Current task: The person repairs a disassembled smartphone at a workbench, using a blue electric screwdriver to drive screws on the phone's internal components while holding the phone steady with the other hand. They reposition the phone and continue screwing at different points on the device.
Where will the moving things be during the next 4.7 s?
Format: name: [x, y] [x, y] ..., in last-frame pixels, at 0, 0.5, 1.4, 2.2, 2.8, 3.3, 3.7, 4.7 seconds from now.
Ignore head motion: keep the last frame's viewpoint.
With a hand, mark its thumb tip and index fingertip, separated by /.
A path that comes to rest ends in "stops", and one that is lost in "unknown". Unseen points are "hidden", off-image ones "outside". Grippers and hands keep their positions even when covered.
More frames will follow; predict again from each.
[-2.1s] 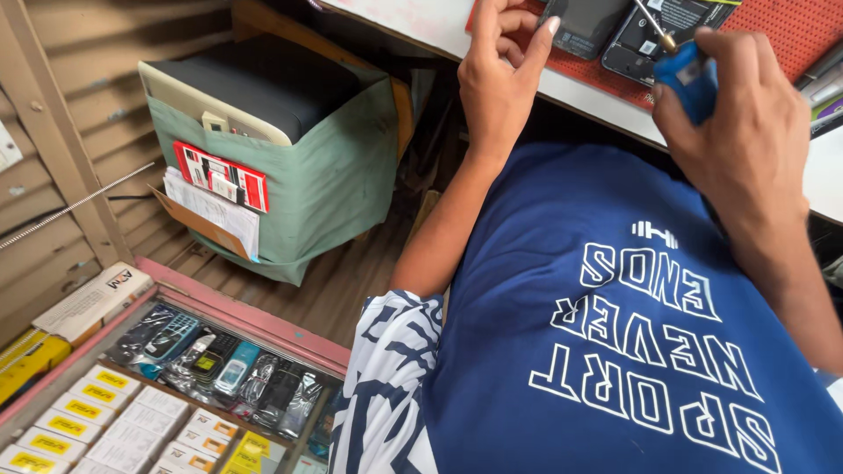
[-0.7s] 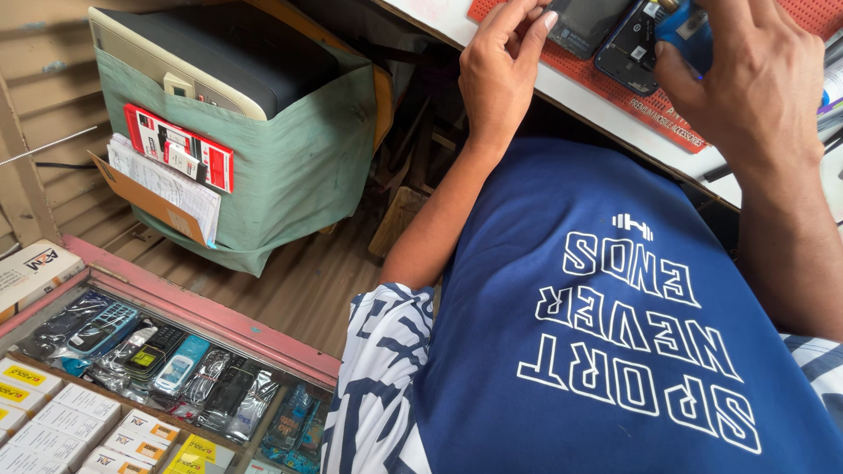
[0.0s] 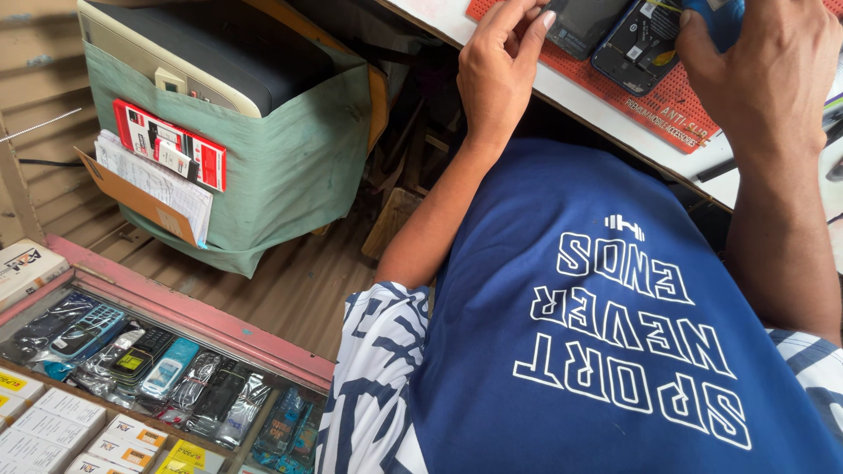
blue electric screwdriver: [715, 20] [712, 11] outside [709, 11] [694, 36] [697, 33] [689, 44] [652, 67]
left hand: [548, 16]/outside [551, 14]/outside [552, 12]/outside [556, 8]/outside [559, 7]/[549, 12] stops
right hand: [713, 41]/[732, 14] [705, 41]/[728, 0] [702, 28]/outside [699, 39]/outside [683, 61]/[708, 23] [691, 62]/[711, 21] [683, 68]/[705, 32] [637, 79]/[663, 45]

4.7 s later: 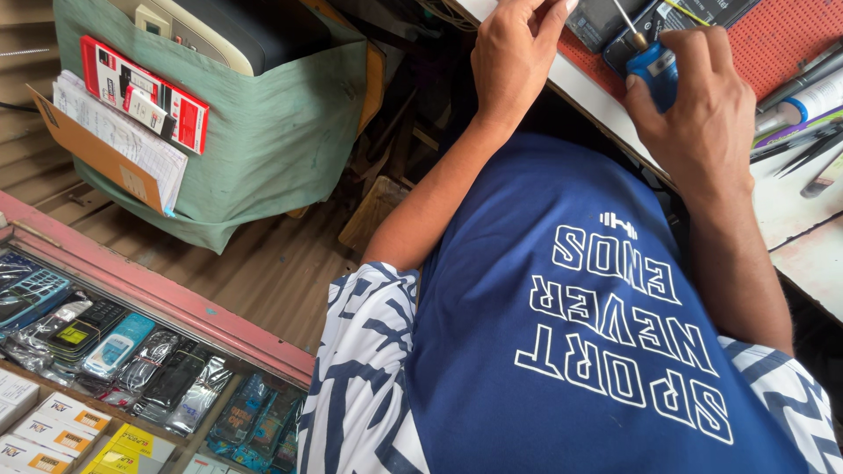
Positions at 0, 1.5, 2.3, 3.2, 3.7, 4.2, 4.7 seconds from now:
blue electric screwdriver: [656, 72] [618, 113] [601, 131] [568, 168] [548, 169] [545, 166] [543, 158]
dark grey phone back panel: [603, 17] [583, 34] [584, 30] [581, 38] [569, 52] [569, 56] [572, 59]
left hand: outside/[560, 8] outside/[537, 24] outside/[542, 15] [549, 22]/[551, 5] [544, 29]/[544, 17] [541, 29]/[543, 23] [537, 29]/[541, 31]
right hand: [640, 83]/[669, 52] [604, 121]/[631, 89] [584, 137]/[613, 108] [559, 166]/[584, 153] [538, 165]/[562, 153] [535, 162]/[560, 150] [530, 157]/[556, 143]

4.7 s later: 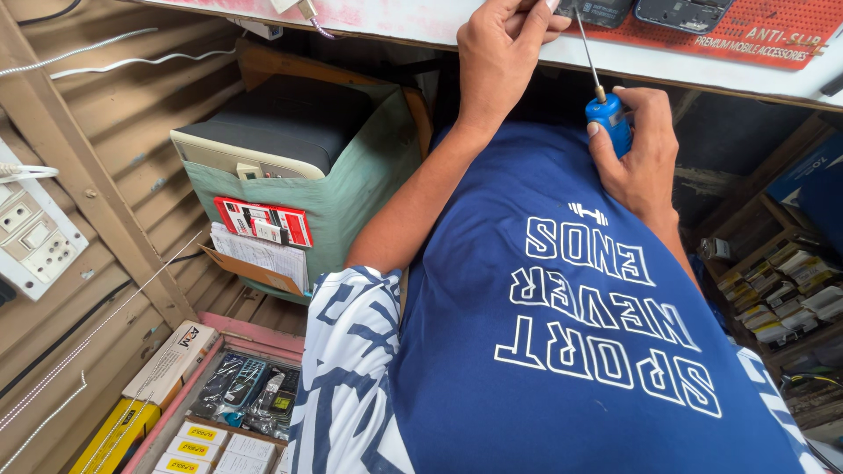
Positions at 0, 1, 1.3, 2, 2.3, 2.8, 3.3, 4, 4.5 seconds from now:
blue electric screwdriver: [609, 122] [612, 124] [609, 121] [603, 116] [601, 115] [599, 110] [599, 99] [599, 111] [599, 113]
dark grey phone back panel: [601, 11] [596, 10] [598, 9] [599, 9] [600, 8] [597, 6] outside stops
left hand: [548, 2]/outside [546, 2]/[552, 5] outside [545, 0]/outside [546, 2]/outside [552, 5]/outside [551, 6]/outside stops
right hand: [593, 127]/[618, 100] [598, 126]/[622, 99] [593, 125]/[617, 97] [590, 121]/[614, 94] [588, 119]/[612, 93] [585, 114]/[609, 89] [584, 103]/[611, 76] [585, 112]/[610, 85] [585, 115]/[609, 87]

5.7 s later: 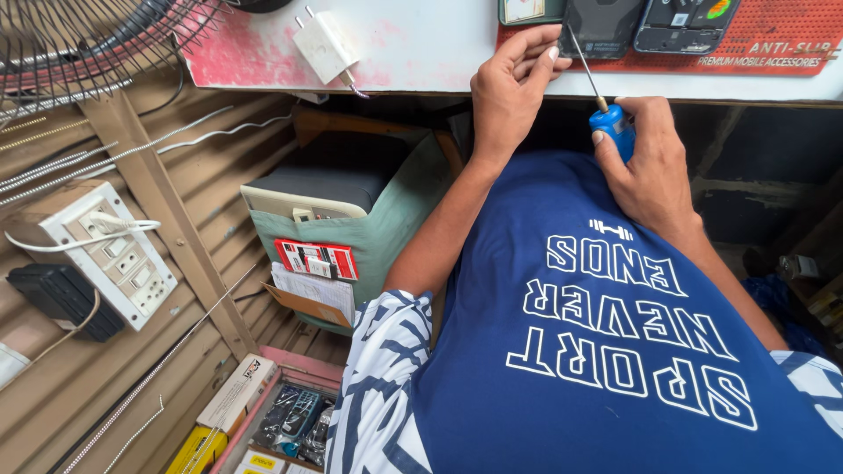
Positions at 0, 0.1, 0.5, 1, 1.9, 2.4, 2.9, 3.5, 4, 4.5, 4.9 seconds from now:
blue electric screwdriver: [613, 132] [613, 128] [608, 110] [612, 105] outside [717, 19] [700, 25] [702, 21] [695, 36] [707, 9] outside
dark grey phone back panel: [602, 22] [601, 21] [595, 12] outside outside outside outside stops
left hand: [552, 50]/[558, 26] [552, 50]/[557, 26] [546, 54]/[547, 31] [558, 39]/[538, 23] [562, 6]/outside [571, 8]/outside [576, 5]/outside [577, 5]/outside stops
right hand: [600, 134]/[623, 104] [599, 131]/[622, 104] [595, 115]/[623, 86] [596, 110]/[625, 79] outside [689, 41]/outside [674, 44]/outside [677, 36]/outside [669, 54]/outside [680, 24]/outside outside

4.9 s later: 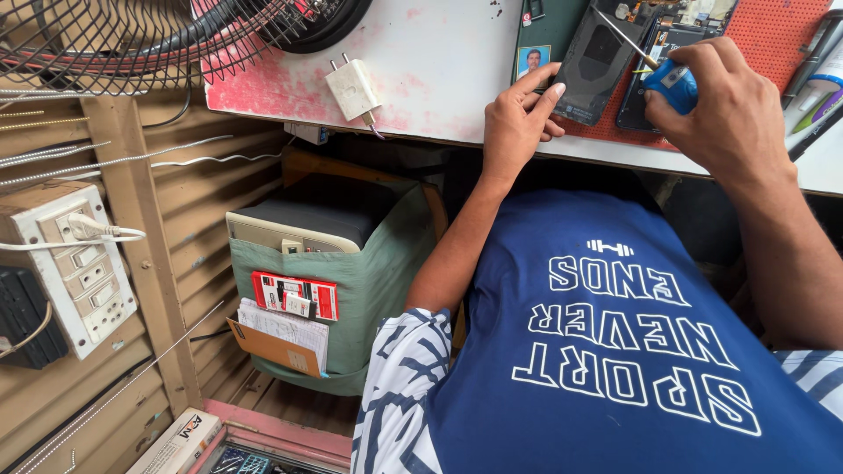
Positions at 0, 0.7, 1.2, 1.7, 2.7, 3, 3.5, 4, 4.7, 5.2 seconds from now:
blue electric screwdriver: [673, 86] [669, 63] [664, 73] [663, 73] [661, 68] [664, 64] [663, 69] [661, 77] [656, 80] [611, 106]
left hand: [562, 88]/[560, 65] [560, 89]/[560, 67] [560, 89]/[558, 69] [561, 87]/[558, 65] [564, 85]/[562, 62] [564, 85]/[562, 63] [569, 59]/[552, 34] [597, 19]/[590, 1] [595, 24]/outside [593, 24]/outside
right hand: [651, 95]/[680, 63] [654, 72]/[682, 43] [645, 80]/[675, 52] [644, 80]/[673, 53] [645, 76]/[671, 50] [651, 73]/[675, 45] [650, 80]/[676, 53] [652, 89]/[675, 63] [639, 88]/[668, 66] [602, 94]/[629, 80]

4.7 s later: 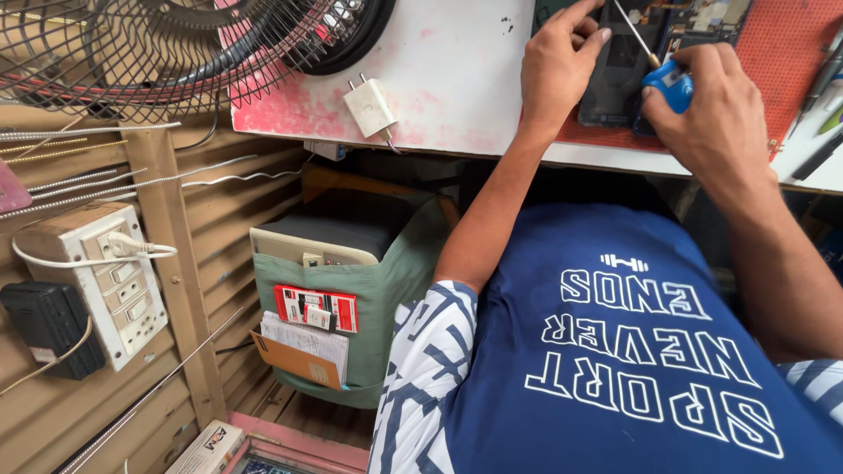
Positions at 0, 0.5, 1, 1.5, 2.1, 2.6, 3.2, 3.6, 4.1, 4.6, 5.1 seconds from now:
blue electric screwdriver: [670, 86] [626, 113] [619, 118] [618, 118] [619, 128] [619, 124] [622, 113] [625, 114] [616, 114] [627, 110] [626, 110]
dark grey phone back panel: [616, 59] [622, 51] [631, 48] [631, 53] [630, 56] [630, 53] [623, 52] stops
right hand: [654, 94]/[682, 71] [615, 101]/[643, 86] [609, 100]/[634, 87] [610, 97]/[634, 88] [609, 108]/[633, 98] [609, 103]/[632, 96] [617, 87]/[643, 86] [623, 86]/[648, 83] [609, 93]/[635, 90] [623, 86]/[649, 88] [623, 84]/[650, 88]

